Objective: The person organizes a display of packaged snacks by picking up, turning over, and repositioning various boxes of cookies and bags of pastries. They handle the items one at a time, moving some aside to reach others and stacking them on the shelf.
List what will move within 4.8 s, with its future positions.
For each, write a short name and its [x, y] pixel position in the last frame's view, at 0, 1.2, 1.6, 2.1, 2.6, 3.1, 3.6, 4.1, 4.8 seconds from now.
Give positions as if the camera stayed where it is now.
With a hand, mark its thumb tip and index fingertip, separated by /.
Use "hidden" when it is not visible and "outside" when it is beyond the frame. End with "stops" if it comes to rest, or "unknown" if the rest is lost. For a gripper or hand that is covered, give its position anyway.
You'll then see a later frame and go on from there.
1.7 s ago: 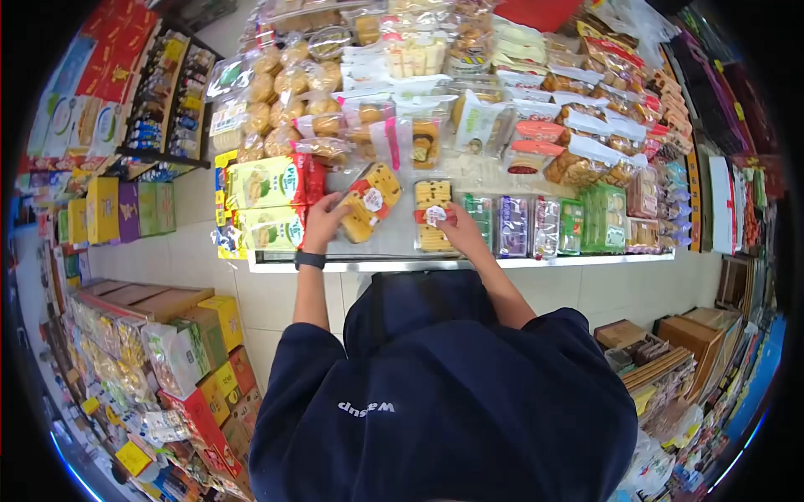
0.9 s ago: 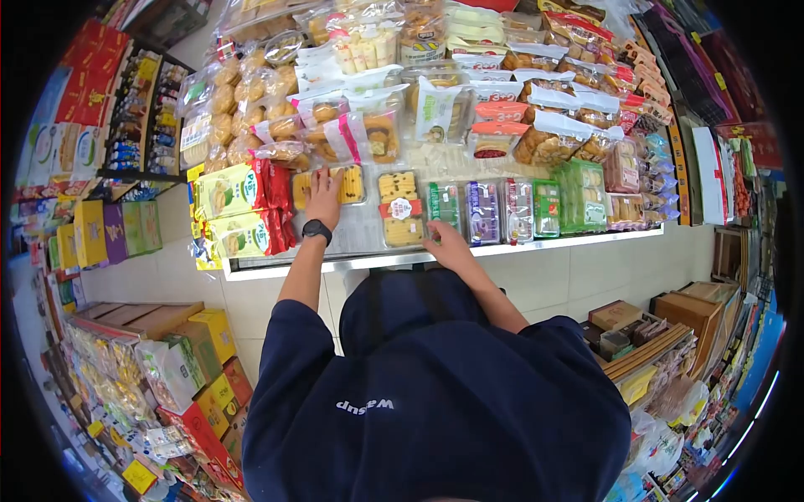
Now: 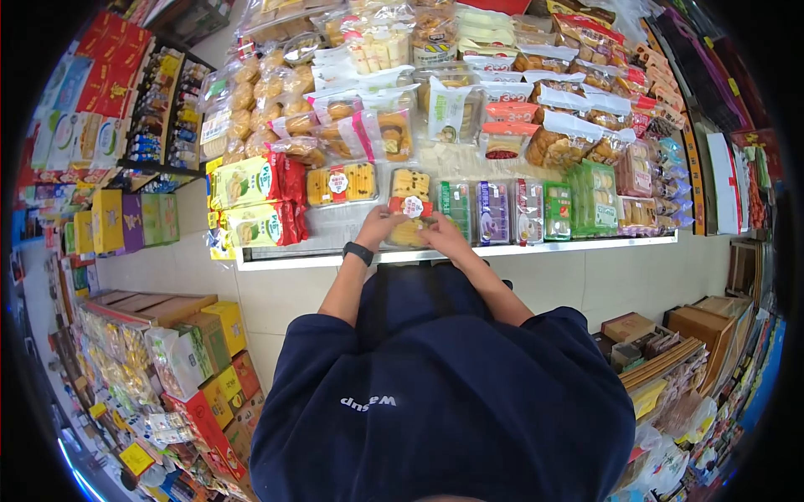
clear box of chip cookies with red label: [410, 207] [350, 183] [338, 182] stops
dark green cake pack: [455, 208] [455, 208] [455, 208] [455, 208] [455, 208] [452, 215] [409, 211] [357, 225] [353, 224]
left hand: [405, 215]/[397, 213] [307, 213]/[317, 207] [314, 208]/[304, 200] [318, 201]/[310, 194] [321, 197]/[321, 196] [439, 232]/[428, 228] [397, 233]/[387, 224] [338, 229]/[316, 220] [331, 238]/[327, 214]
right hand: [418, 233]/[429, 213] [384, 178]/[385, 181] [365, 190]/[378, 182] [369, 189]/[380, 182] [466, 192]/[466, 175] [459, 189]/[461, 184] [431, 189]/[436, 187] [391, 233]/[391, 224] [449, 194]/[448, 184]

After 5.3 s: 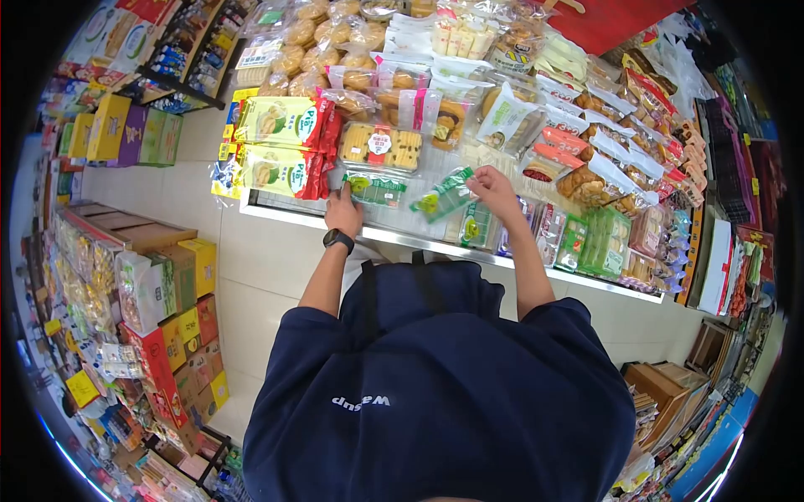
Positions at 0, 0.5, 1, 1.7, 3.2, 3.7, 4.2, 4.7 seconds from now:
dark green cake pack: [446, 195] [377, 189] [373, 189] [370, 189] hidden hidden hidden hidden
dark green cake pack: [477, 218] [477, 218] [477, 218] [477, 216] [371, 192] stops
purple cake pack: [515, 230] [515, 230] [515, 230] [515, 230] [515, 230] [515, 230] [514, 225] [462, 160]
right hand: [468, 183]/[472, 181] [400, 203]/[402, 198] [391, 210]/[398, 198] [484, 199]/[481, 189] [402, 204]/[403, 193] [422, 206]/[431, 190] [517, 199]/[515, 195] [486, 163]/[489, 162]

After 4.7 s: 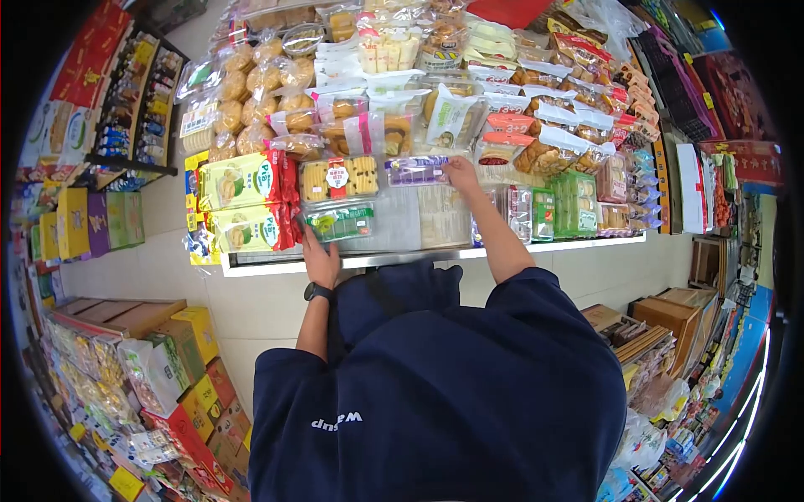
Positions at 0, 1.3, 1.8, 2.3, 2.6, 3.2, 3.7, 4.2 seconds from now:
purple cake pack: [484, 218] [427, 171] [416, 181] [417, 180] [417, 180] hidden hidden hidden
purple cake pack: hidden [484, 218] [484, 218] [484, 220] [469, 204] [417, 182] stops
left hand: [332, 243]/[307, 225] [334, 243]/[307, 226] [336, 244]/[309, 226] [336, 245]/[308, 227] [336, 244]/[308, 227] [337, 244]/[308, 226] [405, 228]/[388, 204] [409, 208]/[383, 189]
right hand: [441, 165]/[444, 164] [451, 164]/[455, 163] [442, 188]/[444, 185] [484, 202]/[479, 193] [471, 196]/[467, 186] [436, 187]/[447, 177] [437, 202]/[452, 170] [507, 191]/[509, 177]

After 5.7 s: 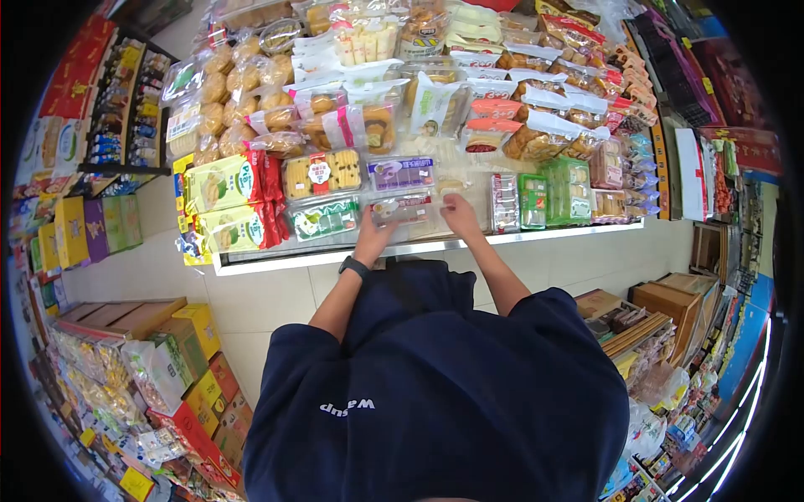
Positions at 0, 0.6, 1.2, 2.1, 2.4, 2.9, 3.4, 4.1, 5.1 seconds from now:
dark red cake pack: [504, 202] [500, 206] [402, 214] [402, 211] [401, 210] hidden hidden hidden hidden
dark red cake pack: hidden hidden [497, 203] [505, 203] [508, 202] [421, 210] [403, 210] [403, 212] hidden
dark red cake pack: hidden hidden hidden hidden hidden [503, 201] [503, 201] [500, 201] [401, 211]
left hand: [397, 223]/[375, 203] [397, 231]/[375, 205] [385, 234]/[374, 209] [399, 229]/[373, 207] [395, 223]/[361, 211] [372, 219]/[364, 211] [384, 222]/[371, 212] [378, 223]/[367, 215] [378, 224]/[368, 212]
right hand: [441, 209]/[444, 198] [496, 192]/[497, 179] [427, 214]/[427, 210] [501, 184]/[500, 169] [508, 193]/[503, 182] [448, 197]/[444, 192] [456, 209]/[454, 197] [499, 195]/[496, 184] [429, 222]/[429, 205]

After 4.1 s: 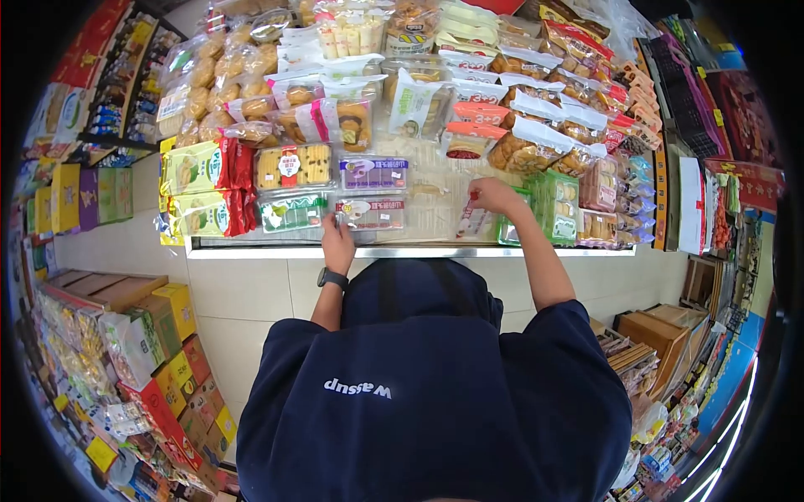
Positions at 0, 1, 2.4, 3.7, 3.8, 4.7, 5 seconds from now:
dark red cake pack: [476, 212] [370, 212] stops
bright green pastry box: [513, 220] [513, 220] [477, 194] [449, 177] stops
light green box of round pastries: [559, 208] [559, 208] [559, 208] [553, 207] [550, 207] [439, 215] [443, 216]
left hand: [343, 222]/[333, 213] [344, 223]/[336, 210] [343, 221]/[335, 208] [391, 205]/[369, 181] [420, 199]/[401, 172] [431, 234]/[415, 219] [437, 236]/[414, 212]
right hand: [474, 205]/[473, 193] [396, 226]/[399, 209] [490, 169]/[490, 173] [556, 192]/[584, 175] [553, 191]/[580, 172] [469, 231]/[475, 221] [538, 193]/[558, 179]

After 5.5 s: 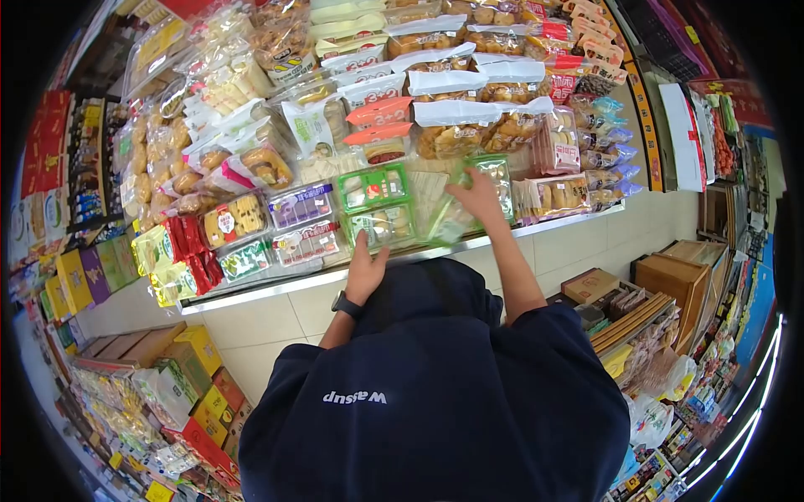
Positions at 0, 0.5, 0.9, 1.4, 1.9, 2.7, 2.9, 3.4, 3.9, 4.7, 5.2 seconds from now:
light green box of round pastries: [455, 211] [393, 235] [381, 227] [383, 226] hidden hidden hidden hidden hidden hidden hidden
light green box of round pastries: [494, 187] [494, 187] [494, 187] [492, 190] [393, 230] [381, 230] [378, 228] [378, 228] hidden hidden hidden
light green box of round pastries: hidden hidden hidden hidden [490, 190] [492, 188] [489, 190] [424, 228] [376, 232] [398, 223] [398, 223]
left hand: [385, 246]/[363, 230] [362, 231]/[345, 218] [389, 246]/[360, 211] [386, 248]/[385, 213] [371, 244]/[360, 229] [361, 245]/[338, 227] [361, 247]/[336, 227] [393, 260]/[381, 229] [349, 242]/[340, 227] [365, 235]/[328, 234] [552, 213]/[537, 199]
right hand: [447, 190]/[468, 168] [411, 219]/[421, 218] [401, 229]/[409, 218] [476, 182]/[491, 155] [419, 204]/[427, 204] [466, 186]/[487, 154] [469, 186]/[484, 157] [446, 201]/[451, 198] [392, 235]/[411, 215] [543, 218]/[540, 192] [577, 198]/[588, 182]

